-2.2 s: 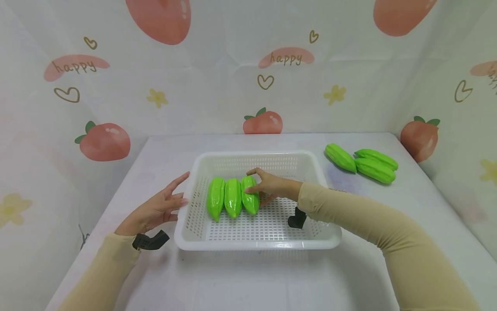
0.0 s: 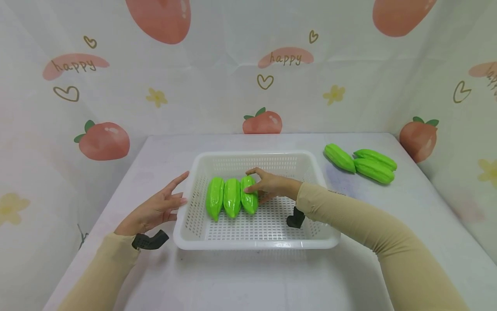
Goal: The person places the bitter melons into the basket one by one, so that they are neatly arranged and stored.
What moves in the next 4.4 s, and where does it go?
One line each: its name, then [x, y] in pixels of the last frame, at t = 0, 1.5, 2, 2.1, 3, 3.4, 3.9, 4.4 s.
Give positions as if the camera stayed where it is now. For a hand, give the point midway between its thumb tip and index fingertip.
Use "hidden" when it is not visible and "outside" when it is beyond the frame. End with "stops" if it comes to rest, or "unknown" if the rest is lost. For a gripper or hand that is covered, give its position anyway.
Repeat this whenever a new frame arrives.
right hand: [242, 183] [247, 179] [252, 172] [253, 169] [297, 127] [335, 112] [361, 124] [369, 142]

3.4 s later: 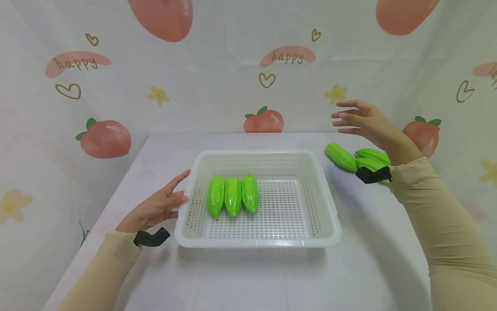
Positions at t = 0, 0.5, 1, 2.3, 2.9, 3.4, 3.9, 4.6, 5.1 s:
green bitter melon: [370, 165] [370, 165] [370, 165] [370, 165] [373, 171] [373, 171] [373, 170] [379, 160] [372, 148]
right hand: [337, 111] [364, 123] [371, 141] [387, 166] [382, 172] [382, 173] [382, 172] [391, 157] [388, 143]

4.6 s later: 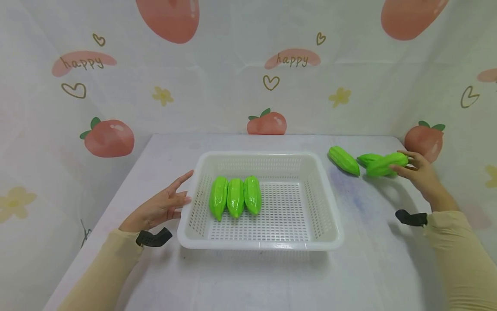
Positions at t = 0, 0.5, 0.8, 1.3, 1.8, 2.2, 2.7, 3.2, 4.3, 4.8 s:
green bitter melon: [387, 164] [381, 152] [375, 146] [365, 137] [346, 136] [327, 134] [298, 140] [279, 152] [271, 182] [270, 191]
right hand: [395, 161] [392, 147] [387, 138] [383, 128] [363, 126] [342, 121] [306, 124] [282, 134] [267, 165] [264, 174]

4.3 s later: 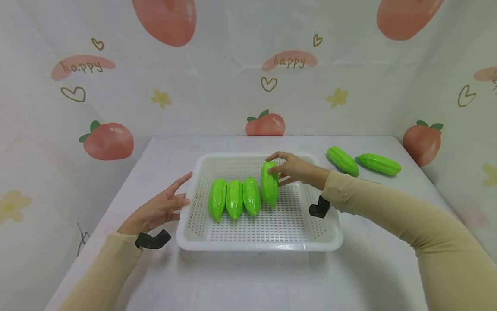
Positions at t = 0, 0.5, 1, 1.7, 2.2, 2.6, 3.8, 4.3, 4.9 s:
green bitter melon: [269, 183] [269, 192] [268, 194] stops
right hand: [265, 166] [262, 175] [262, 178] [261, 182] stops

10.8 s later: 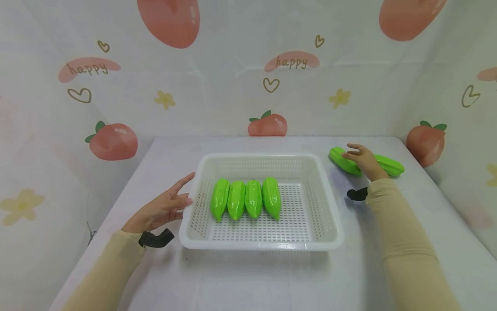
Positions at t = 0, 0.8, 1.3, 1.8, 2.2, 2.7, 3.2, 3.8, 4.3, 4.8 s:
green bitter melon: [345, 162] [344, 161] [344, 159] [343, 146] [343, 135] [338, 125] [330, 125] [314, 143] [303, 161] [296, 172]
right hand: [344, 149] [342, 153] [342, 150] [343, 135] [345, 119] [343, 111] [338, 113] [321, 129] [306, 149] [296, 160]

